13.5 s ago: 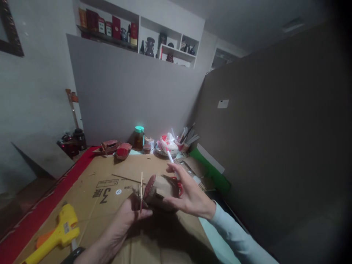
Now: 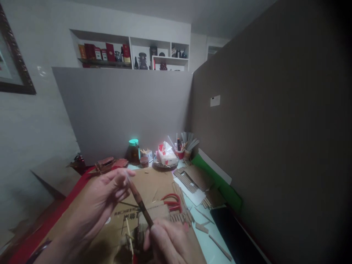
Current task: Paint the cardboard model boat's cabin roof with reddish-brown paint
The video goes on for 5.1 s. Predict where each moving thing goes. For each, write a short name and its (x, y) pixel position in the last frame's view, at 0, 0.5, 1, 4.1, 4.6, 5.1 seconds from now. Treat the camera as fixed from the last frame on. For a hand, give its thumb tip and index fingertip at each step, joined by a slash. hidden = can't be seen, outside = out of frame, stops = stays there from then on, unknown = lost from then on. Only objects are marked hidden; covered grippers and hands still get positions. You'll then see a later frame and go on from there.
dark-handled paintbrush: (146, 214) (139, 221) (145, 218) hidden hidden hidden
clear plastic brush cap: (130, 182) (122, 191) (114, 182) (187, 209) stops
left hand: (133, 171)/(135, 175) (123, 175)/(122, 185) (109, 160)/(108, 169) unknown
right hand: (154, 222)/(145, 253) (148, 230)/(141, 263) (152, 231)/(151, 263) unknown

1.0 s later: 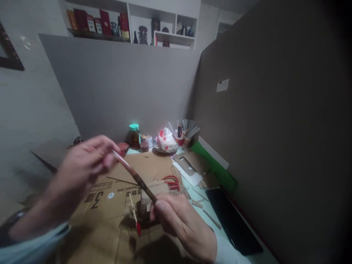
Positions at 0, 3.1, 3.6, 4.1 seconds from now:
clear plastic brush cap: (119, 158) (184, 190) stops

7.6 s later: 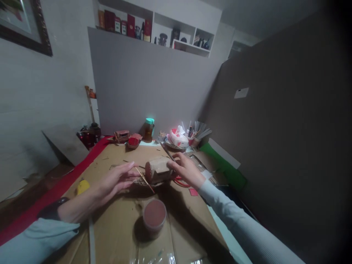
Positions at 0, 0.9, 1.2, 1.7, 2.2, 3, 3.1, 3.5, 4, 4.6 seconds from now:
cardboard model boat: (157, 172) (135, 173) (136, 173) (134, 176) (137, 174) (136, 174) (135, 173) (132, 175) (134, 174) (131, 176)
dark-handled paintbrush: (171, 157) (151, 160) (165, 158) (157, 153) (165, 167) (168, 165) (168, 167) (165, 171) (170, 173) (163, 181)
left hand: (135, 162)/(139, 165) (127, 188)/(125, 174) (127, 183)/(121, 176) (128, 184)/(124, 184) (129, 185)/(127, 186) (129, 186)/(126, 188) (128, 187)/(125, 189) (125, 188)/(122, 189) (128, 188)/(125, 188) (122, 224)/(121, 209)
right hand: (167, 161)/(168, 159) (145, 162)/(147, 159) (154, 159)/(157, 153) (150, 161)/(155, 152) (157, 180)/(160, 173) (162, 170)/(163, 167) (163, 171)/(164, 167) (162, 173)/(164, 170) (175, 179)/(174, 182) (147, 226)/(156, 195)

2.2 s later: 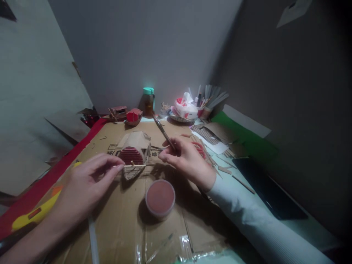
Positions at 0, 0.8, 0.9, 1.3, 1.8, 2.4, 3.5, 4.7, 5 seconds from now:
dark-handled paintbrush: (169, 142) (174, 140) (174, 141) (171, 147) (177, 148) (168, 158) (164, 171) (162, 161) (156, 171)
small jar of reddish-brown paint: (160, 199) (160, 199) (160, 199) (160, 199) (160, 199) (160, 199) (167, 207) (152, 221) (154, 218)
left hand: (125, 166)/(124, 166) (126, 166)/(123, 169) (125, 167)/(123, 170) (123, 168)/(121, 170) (125, 169)/(124, 168) (122, 209)/(120, 192) (158, 208)/(155, 185) unknown
right hand: (161, 157)/(164, 149) (166, 145)/(168, 142) (168, 147)/(170, 143) (168, 149)/(169, 146) (184, 155)/(183, 158) (150, 215)/(160, 175) (147, 231)/(156, 201) (137, 252)/(146, 195) outside/(141, 200)

